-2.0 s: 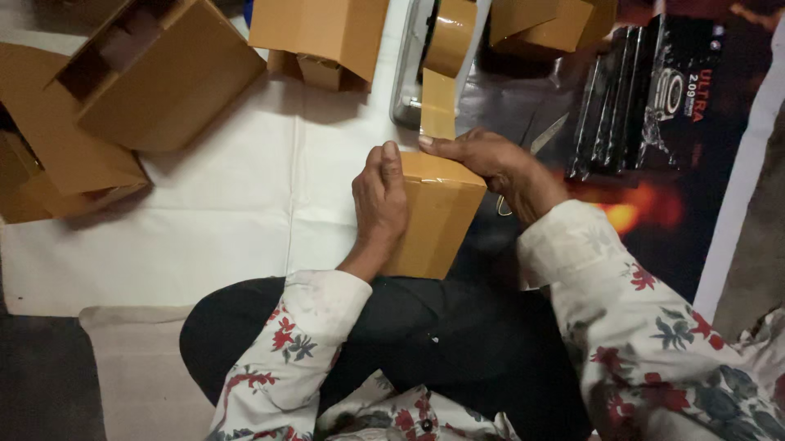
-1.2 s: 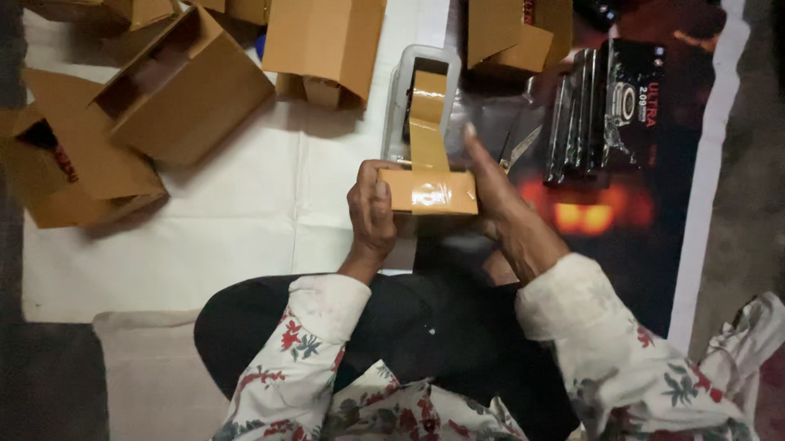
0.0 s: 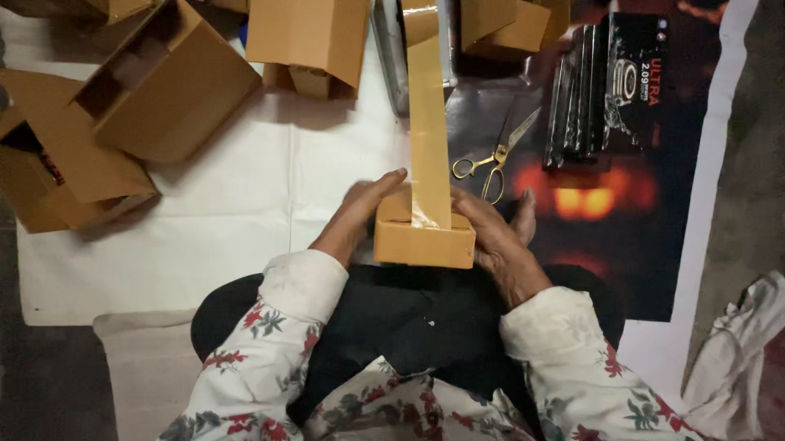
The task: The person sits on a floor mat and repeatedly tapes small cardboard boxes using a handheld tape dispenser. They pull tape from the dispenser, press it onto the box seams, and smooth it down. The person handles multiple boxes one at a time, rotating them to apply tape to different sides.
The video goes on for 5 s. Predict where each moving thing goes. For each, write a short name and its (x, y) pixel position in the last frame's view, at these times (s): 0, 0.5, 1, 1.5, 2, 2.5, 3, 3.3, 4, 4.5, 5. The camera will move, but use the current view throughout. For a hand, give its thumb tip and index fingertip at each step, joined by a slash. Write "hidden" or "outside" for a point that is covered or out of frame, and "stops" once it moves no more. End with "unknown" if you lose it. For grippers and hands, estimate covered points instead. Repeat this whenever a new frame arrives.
small brown cardboard box: (424, 228) (430, 214) (422, 211) (429, 208) (435, 209) (429, 200) (430, 199) (431, 198) (427, 198) (432, 199) (429, 205)
left hand: (399, 172)/(403, 188) (413, 174)/(408, 155) (413, 226)/(395, 183) (406, 200)/(393, 179) (403, 154)/(391, 149) (397, 151)/(385, 141) (392, 150)/(384, 140) (392, 151)/(385, 139) (385, 147)/(383, 137) (389, 150)/(387, 139) (389, 152)/(389, 139)
right hand: (490, 181)/(429, 184) (455, 207)/(443, 171) (447, 200)/(439, 172) (456, 195)/(453, 170) (459, 193)/(458, 163) (484, 170)/(457, 157) (465, 176)/(455, 157) (465, 176)/(455, 153) (437, 265)/(477, 161) (411, 173)/(478, 103) (405, 121)/(426, 146)

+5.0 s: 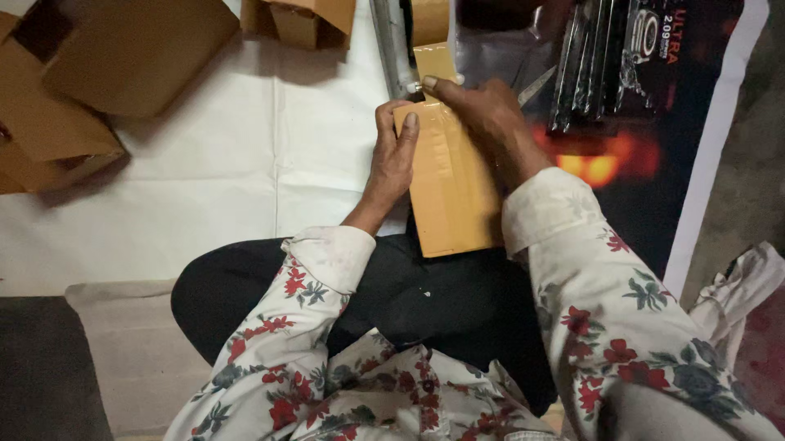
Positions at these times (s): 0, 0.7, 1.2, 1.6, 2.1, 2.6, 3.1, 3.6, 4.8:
small brown cardboard box: (449, 178) (451, 177) (451, 176) (447, 175) (451, 190) (459, 202) (458, 195) (458, 188) (425, 245)
left hand: (411, 118)/(409, 104) (406, 116)/(405, 107) (407, 116)/(406, 109) (404, 116)/(404, 108) (418, 124)/(415, 124) (412, 78)/(436, 103) (464, 104)/(452, 127) (448, 99)/(433, 105) (420, 215)/(421, 202)
right hand: (431, 84)/(449, 115) (466, 208)/(484, 159) (442, 108)/(467, 109) (459, 244)/(481, 171) (443, 183)/(462, 171) (447, 190)/(453, 182) (454, 189)/(462, 175) (454, 179)/(457, 189) (452, 276)/(454, 222)

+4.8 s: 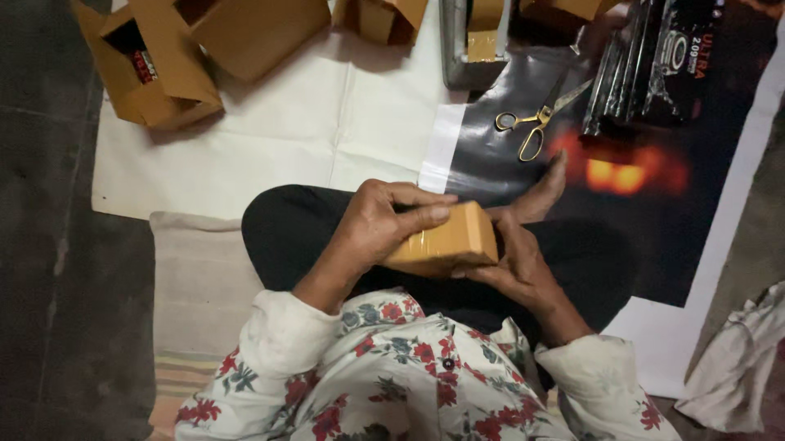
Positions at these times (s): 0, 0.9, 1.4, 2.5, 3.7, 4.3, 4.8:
small brown cardboard box: (442, 240) (453, 225) (464, 235) (460, 214) (449, 201) (467, 171) (453, 172)
left hand: (440, 211)/(444, 199) (453, 250)/(425, 197) (372, 189)/(416, 199) (388, 150)/(388, 163) (392, 141)/(396, 174) (379, 180)/(400, 124) (367, 140)/(383, 119)
right hand: (463, 273)/(475, 222) (464, 254)/(476, 205) (526, 211)/(525, 186) (523, 174)/(529, 158) (505, 153)/(508, 164) (558, 146)/(519, 153) (536, 146)/(519, 121)

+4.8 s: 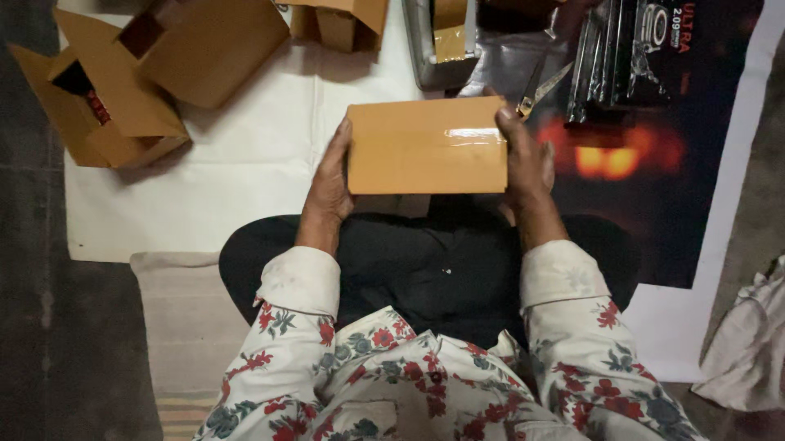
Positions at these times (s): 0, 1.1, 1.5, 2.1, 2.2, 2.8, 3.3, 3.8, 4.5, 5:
small brown cardboard box: (427, 146) (430, 178) (419, 161) outside outside outside stops
small brown cardboard box: (336, 20) (336, 20) (336, 20) (336, 20) (336, 20) (336, 20) outside outside (434, 121) (423, 154)
left hand: (344, 129)/(360, 110) (379, 132)/(369, 124) (369, 178)/(366, 167) outside outside (312, 88)/(321, 95) (366, 31)/(311, 16) (359, 78)/(352, 71) (416, 191)/(419, 174) (360, 144)/(345, 144)
right hand: (506, 114)/(489, 95) (505, 108)/(479, 127) (526, 88)/(484, 101) (467, 136)/(464, 142) (467, 135)/(465, 142) (449, 136)/(449, 137) (438, 134)/(443, 134) (448, 113)/(441, 125) (444, 132)/(432, 127) (434, 152)/(438, 140)

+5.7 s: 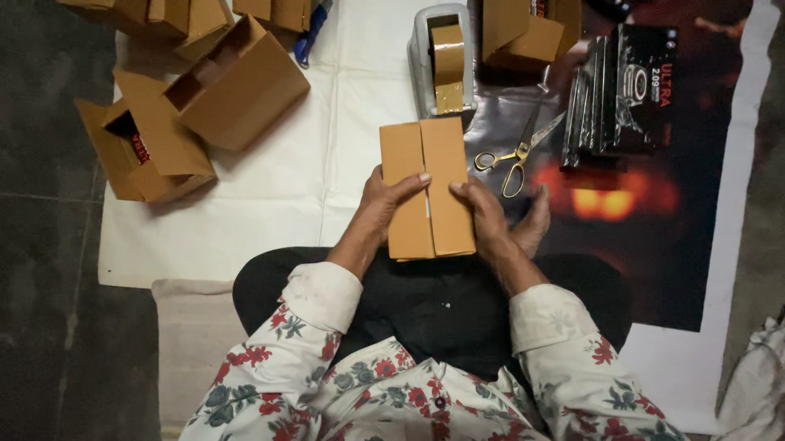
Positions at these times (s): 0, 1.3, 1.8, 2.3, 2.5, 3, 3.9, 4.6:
small brown cardboard box: (427, 189) (449, 219) (438, 222) (445, 215) (438, 207) (426, 170) (426, 190) (427, 183)
left hand: (425, 176)/(421, 163) (449, 203)/(441, 189) (442, 192)/(437, 185) (463, 184)/(453, 160) (465, 183)/(452, 158) (434, 143)/(428, 122) (441, 159)/(427, 143) (442, 155)/(421, 139)
right hand: (458, 186)/(447, 183) (457, 178)/(468, 167) (485, 142)/(492, 141) (453, 101)/(457, 108) (448, 106)/(455, 111) (447, 96)/(454, 104) (448, 124)/(456, 136) (444, 121)/(452, 131)

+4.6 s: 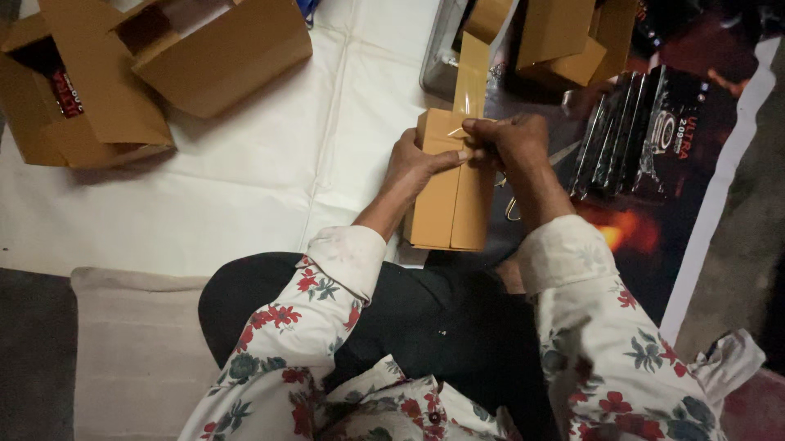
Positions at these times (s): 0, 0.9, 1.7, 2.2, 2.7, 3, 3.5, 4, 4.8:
small brown cardboard box: (451, 181) (453, 185) (452, 187) (463, 179) (447, 184) (448, 181) (456, 181) (455, 169) (458, 215)
left hand: (462, 156)/(433, 139) (456, 159)/(427, 135) (384, 57)/(451, 104) (425, 106)/(436, 106) (455, 189)/(441, 138) (457, 185)/(443, 137) (463, 186)/(452, 133) (402, 115)/(462, 124) (429, 169)/(382, 171)
right hand: (467, 122)/(472, 133) (457, 135)/(452, 135) (460, 154)/(465, 142) (470, 168)/(499, 141) (488, 158)/(477, 150) (455, 142)/(463, 147) (506, 118)/(472, 144) (484, 142)/(458, 150) (523, 202)/(488, 198)

